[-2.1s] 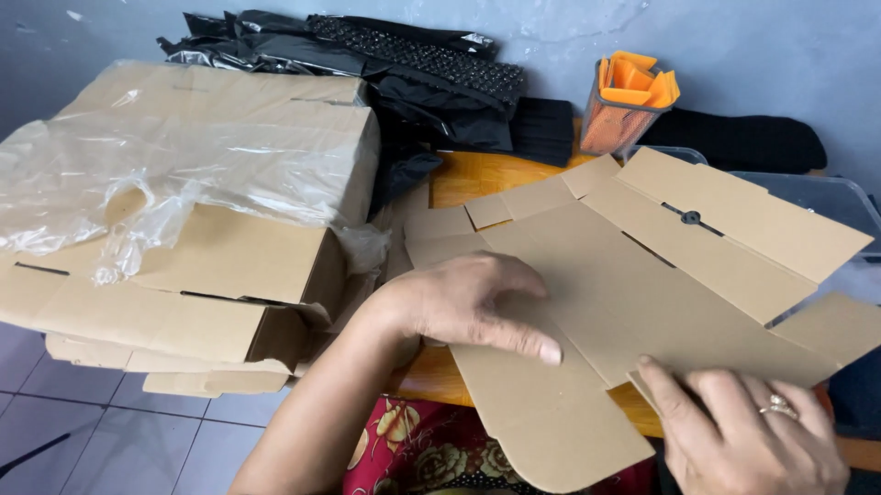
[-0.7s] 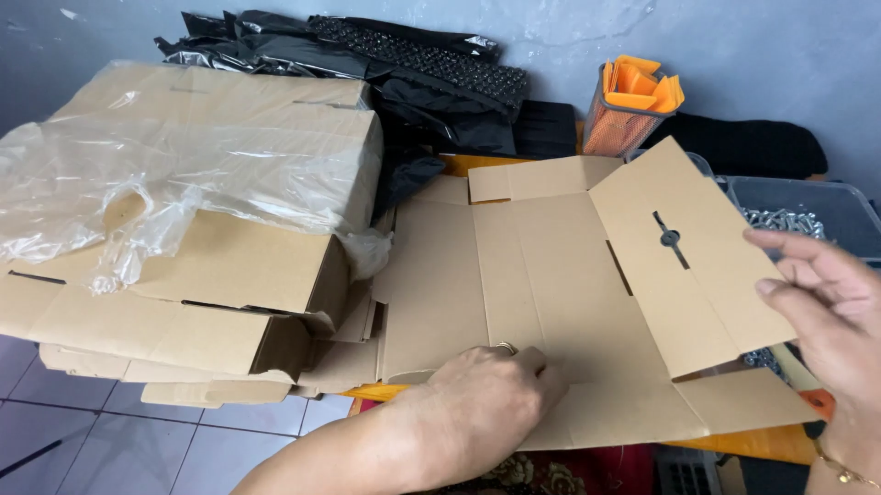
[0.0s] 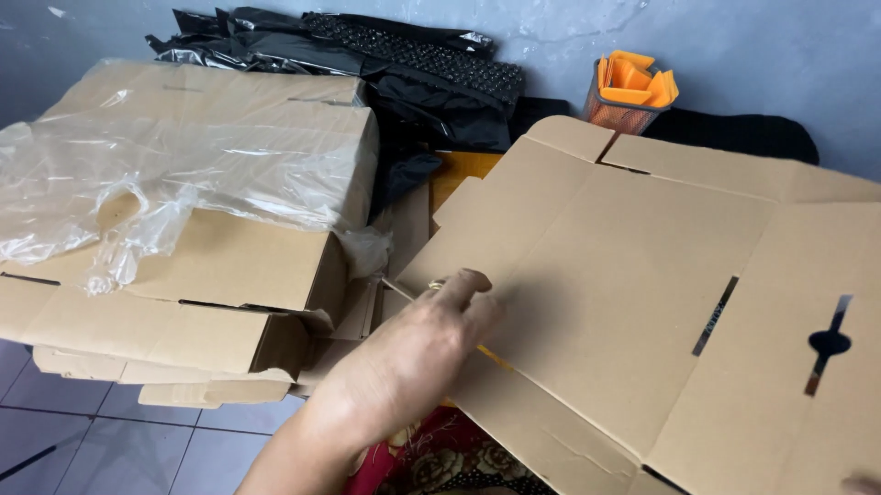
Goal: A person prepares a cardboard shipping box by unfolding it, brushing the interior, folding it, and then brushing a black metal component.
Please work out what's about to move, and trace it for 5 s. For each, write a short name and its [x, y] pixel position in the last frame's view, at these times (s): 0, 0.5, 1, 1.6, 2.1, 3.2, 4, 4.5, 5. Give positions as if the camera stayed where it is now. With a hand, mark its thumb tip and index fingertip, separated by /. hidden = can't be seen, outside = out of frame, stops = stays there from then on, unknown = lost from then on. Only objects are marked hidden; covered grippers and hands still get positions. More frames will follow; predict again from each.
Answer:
brown cardboard mailer box: [640, 302] [602, 303] [573, 282] [541, 256] [513, 218] [521, 267] [527, 276] [532, 286] [540, 247]
left hand: [432, 347]/[496, 318] [430, 274]/[469, 237] [431, 228]/[426, 205] [435, 270]/[461, 240] [395, 237]/[435, 206] [410, 255]/[435, 214] [442, 255]/[408, 202] [434, 251]/[399, 203] [400, 240]/[410, 192]

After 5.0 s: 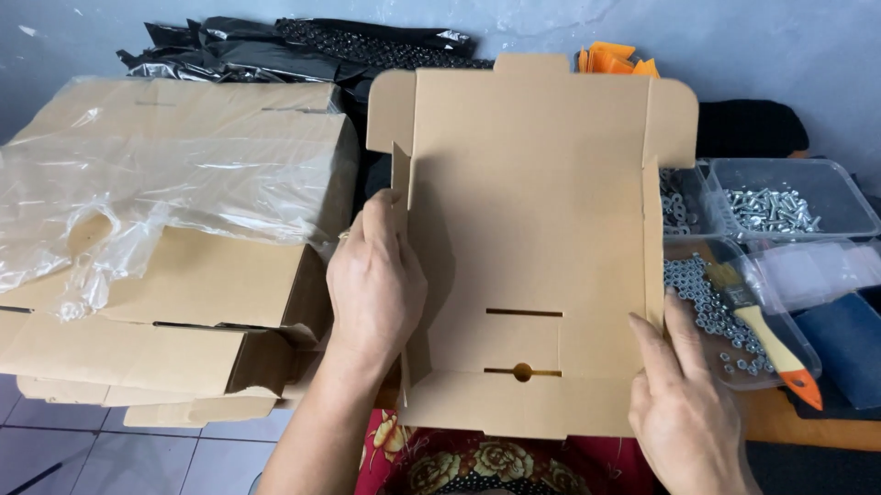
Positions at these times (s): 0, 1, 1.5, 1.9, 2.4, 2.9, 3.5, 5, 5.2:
brown cardboard mailer box: [527, 247] [514, 254] [505, 237] [508, 236] [508, 236] [510, 239] [513, 230] [521, 255] [520, 254]
left hand: [385, 247]/[391, 198] [411, 260]/[406, 229] [380, 215]/[410, 206] [415, 306]/[443, 262] [428, 325]/[439, 284] [440, 331]/[435, 323] [447, 309]/[420, 303] [390, 366]/[443, 363] [392, 363]/[441, 363]
right hand: [653, 375]/[635, 321] [551, 386]/[541, 348] [586, 339]/[587, 340] [576, 328]/[599, 346] [567, 332]/[579, 328] [549, 341]/[565, 309] [623, 324]/[651, 272] [707, 326]/[682, 327] [710, 337]/[678, 340]

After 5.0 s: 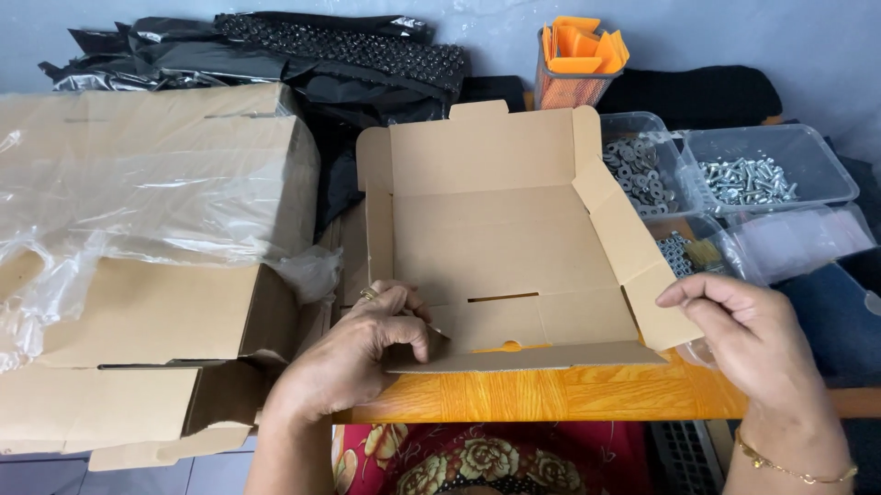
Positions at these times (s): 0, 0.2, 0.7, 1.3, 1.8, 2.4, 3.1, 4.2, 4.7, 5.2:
brown cardboard mailer box: [496, 245] [495, 243] [500, 242] [507, 238] [534, 233] [536, 241] [536, 244] [517, 217] [508, 209] [501, 203]
left hand: [368, 374]/[422, 365] [370, 370]/[419, 367] [361, 368]/[416, 362] [391, 348]/[403, 351] [421, 327]/[421, 324] [422, 333]/[416, 321] [415, 348]/[413, 342] [418, 286]/[387, 273] [412, 281]/[381, 266] [406, 272]/[396, 262]
right hand: [691, 301]/[666, 304] [695, 312]/[663, 317] [715, 371]/[659, 330] [693, 358]/[671, 312] [634, 316]/[625, 299] [696, 299]/[708, 264] [723, 328]/[720, 326] [629, 306]/[659, 252] [610, 309]/[670, 238] [588, 307]/[613, 242]

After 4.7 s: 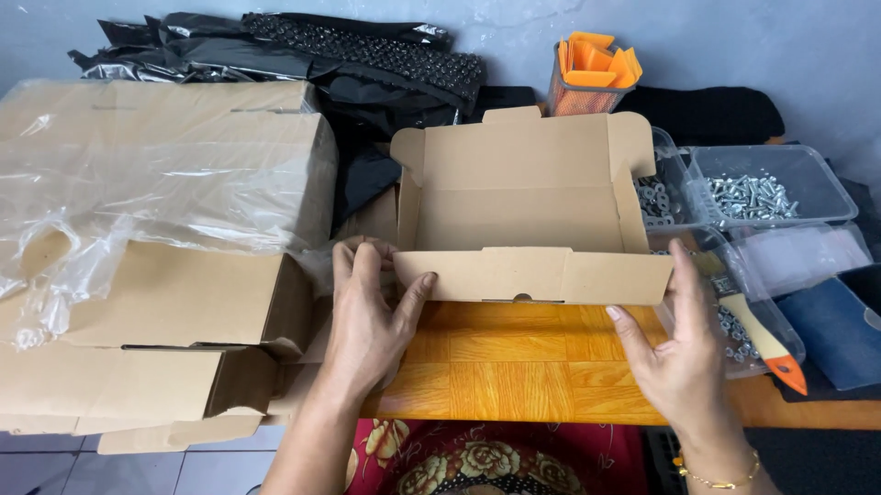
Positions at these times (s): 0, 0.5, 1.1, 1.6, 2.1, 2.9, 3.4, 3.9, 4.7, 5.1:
brown cardboard mailer box: [520, 214] [512, 209] [504, 217] [504, 219] [500, 218] [503, 228] stops
paintbrush with orange-tipped handle: [746, 319] [746, 319] [746, 319] [746, 319] [746, 319] [799, 280] [581, 111] [488, 180] [421, 100] [406, 99]
left hand: [424, 280]/[394, 265] [418, 272]/[408, 261] [447, 308]/[427, 309] [449, 312]/[424, 310] [467, 325]/[459, 293] [468, 304]/[479, 319] [472, 321]/[475, 341] [486, 323]/[489, 330] [490, 323]/[488, 333] [495, 320]/[489, 331]
right hand: [615, 315]/[675, 248] [592, 314]/[619, 250] [569, 319]/[597, 299] [620, 324]/[650, 271] [732, 324]/[759, 299] [838, 294]/[856, 275] [723, 147]/[745, 130] [536, 188]/[529, 184] [460, 125]/[450, 115] [444, 116]/[432, 111]

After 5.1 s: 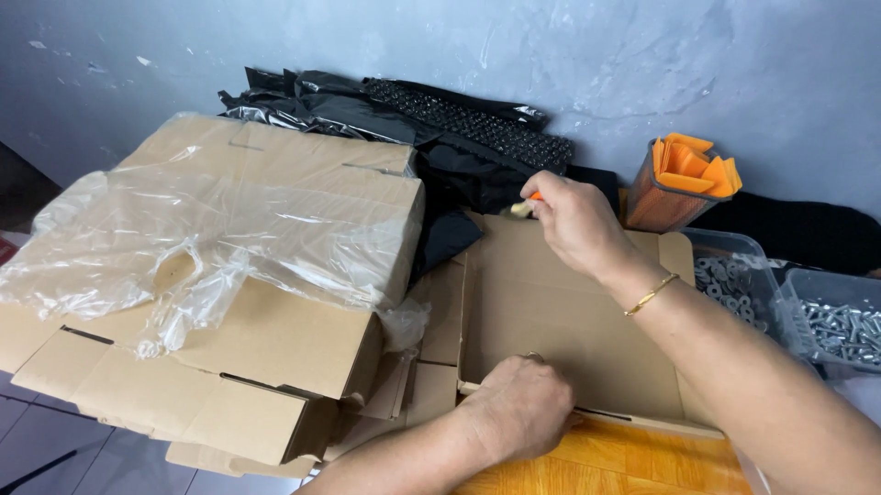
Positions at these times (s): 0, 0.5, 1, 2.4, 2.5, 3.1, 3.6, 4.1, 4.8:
paintbrush with orange-tipped handle: [524, 208] [590, 256] [656, 369] [635, 251] [660, 305] [675, 258] [560, 242] [679, 308] [606, 268]
left hand: [556, 414]/[545, 421] [548, 409]/[542, 422] [549, 407]/[537, 421] [579, 417]/[548, 408] [579, 416]/[545, 413] [576, 417]/[542, 412] [548, 409]/[543, 410] stops
right hand: [537, 203]/[527, 196] [607, 242]/[600, 232] [654, 345]/[648, 351] [640, 238]/[637, 233] [654, 273]/[641, 270] [686, 259]/[678, 251] [577, 243]/[557, 232] [702, 292]/[677, 295] [644, 272]/[623, 264]

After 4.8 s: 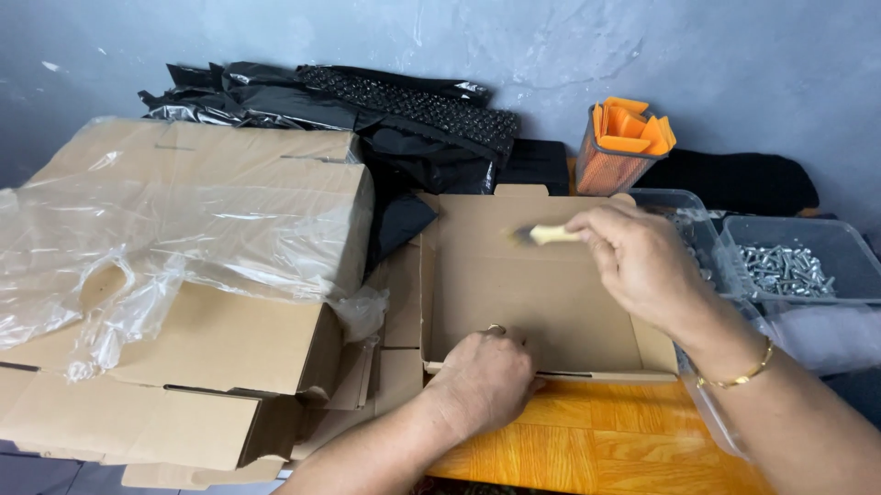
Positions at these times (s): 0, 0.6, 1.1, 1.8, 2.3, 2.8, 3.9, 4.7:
brown cardboard mailer box: [534, 282] [536, 280] [531, 280] [534, 279] [535, 280] [530, 285] [535, 284] [544, 330]
paintbrush with orange-tipped handle: [553, 234] [545, 294] [789, 341] [786, 396] stops
left hand: [518, 379]/[514, 380] [511, 375]/[518, 374] [524, 375]/[517, 365] [531, 377]/[520, 361] [553, 392]/[526, 355] [488, 365]/[489, 389] [431, 250]/[423, 230] [472, 244]/[421, 218]
right hand: [590, 235]/[570, 229] [592, 261]/[572, 262] [870, 360]/[854, 345] [725, 457]/[729, 414] [685, 435]/[719, 400] [588, 380]/[584, 361] [596, 390]/[587, 374] [635, 439]/[607, 425]

